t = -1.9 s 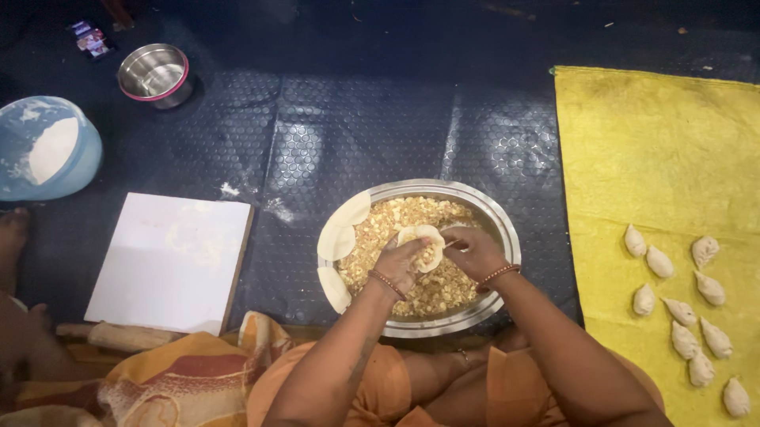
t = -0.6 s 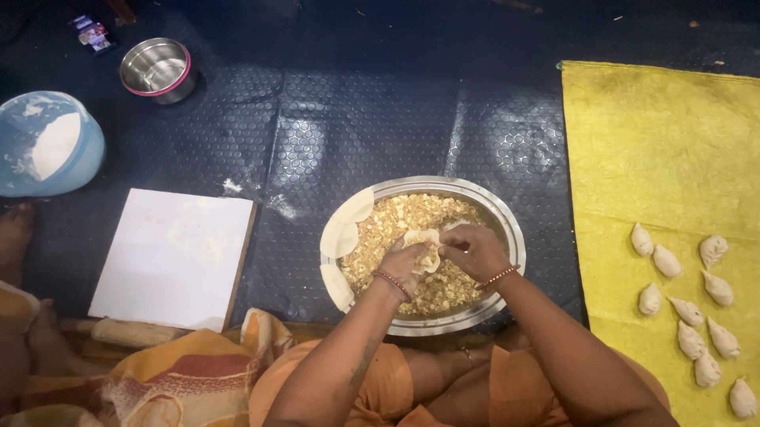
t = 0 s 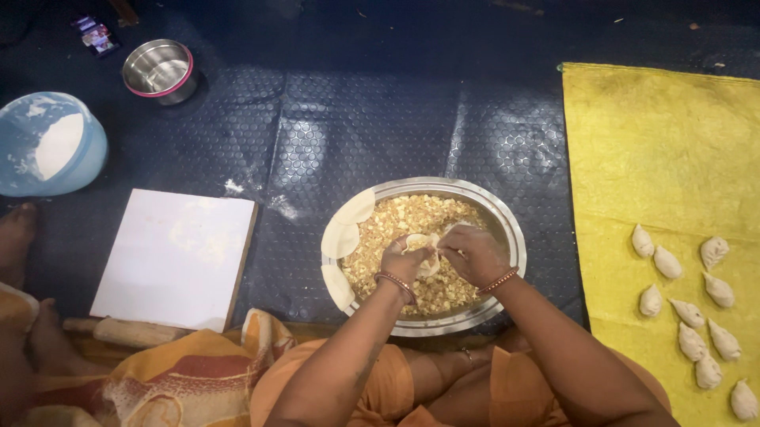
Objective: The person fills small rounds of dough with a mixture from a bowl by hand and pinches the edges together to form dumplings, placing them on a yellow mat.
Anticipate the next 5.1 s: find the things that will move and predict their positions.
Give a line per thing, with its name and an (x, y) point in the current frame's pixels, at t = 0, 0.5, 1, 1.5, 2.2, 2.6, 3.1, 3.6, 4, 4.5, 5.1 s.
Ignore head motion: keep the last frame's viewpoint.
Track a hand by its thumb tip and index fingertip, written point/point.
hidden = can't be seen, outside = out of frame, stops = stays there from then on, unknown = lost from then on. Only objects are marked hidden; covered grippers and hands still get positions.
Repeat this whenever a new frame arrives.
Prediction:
left hand: (432, 248)/(426, 238) (437, 255)/(432, 236) (431, 248)/(429, 234) (437, 255)/(433, 238) (441, 261)/(433, 241) (440, 263)/(434, 239) (438, 257)/(437, 241) (439, 255)/(440, 243) (437, 260)/(435, 236) (430, 260)/(436, 236) (431, 242)/(432, 233)
right hand: (444, 251)/(441, 247) (449, 246)/(446, 242) (446, 247)/(440, 243) (445, 252)/(454, 249) (445, 254)/(449, 246) (443, 253)/(441, 246) (451, 266)/(444, 251) (450, 255)/(451, 250) (452, 250)/(452, 245) stops

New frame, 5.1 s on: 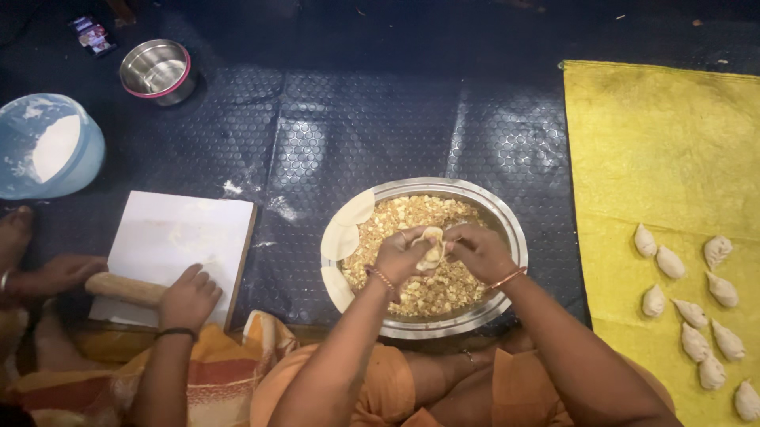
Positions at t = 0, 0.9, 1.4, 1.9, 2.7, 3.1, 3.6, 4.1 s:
filled dough wrapper (dumpling): (430, 249) (414, 247) (422, 252) (422, 251) (421, 254) (425, 254) (427, 253) (422, 258)
left hand: (431, 241)/(432, 232) (416, 235)/(414, 230) (429, 248)/(427, 236) (424, 248)/(424, 236) (430, 257)/(428, 239) (427, 248)/(433, 240) (430, 264)/(432, 239) (432, 262)/(429, 234)
right hand: (448, 246)/(444, 243) (433, 254)/(431, 247) (441, 246)/(440, 240) (443, 250)/(437, 245) (444, 262)/(435, 247) (443, 255)/(443, 251) (442, 259)/(440, 248) (443, 265)/(438, 256)

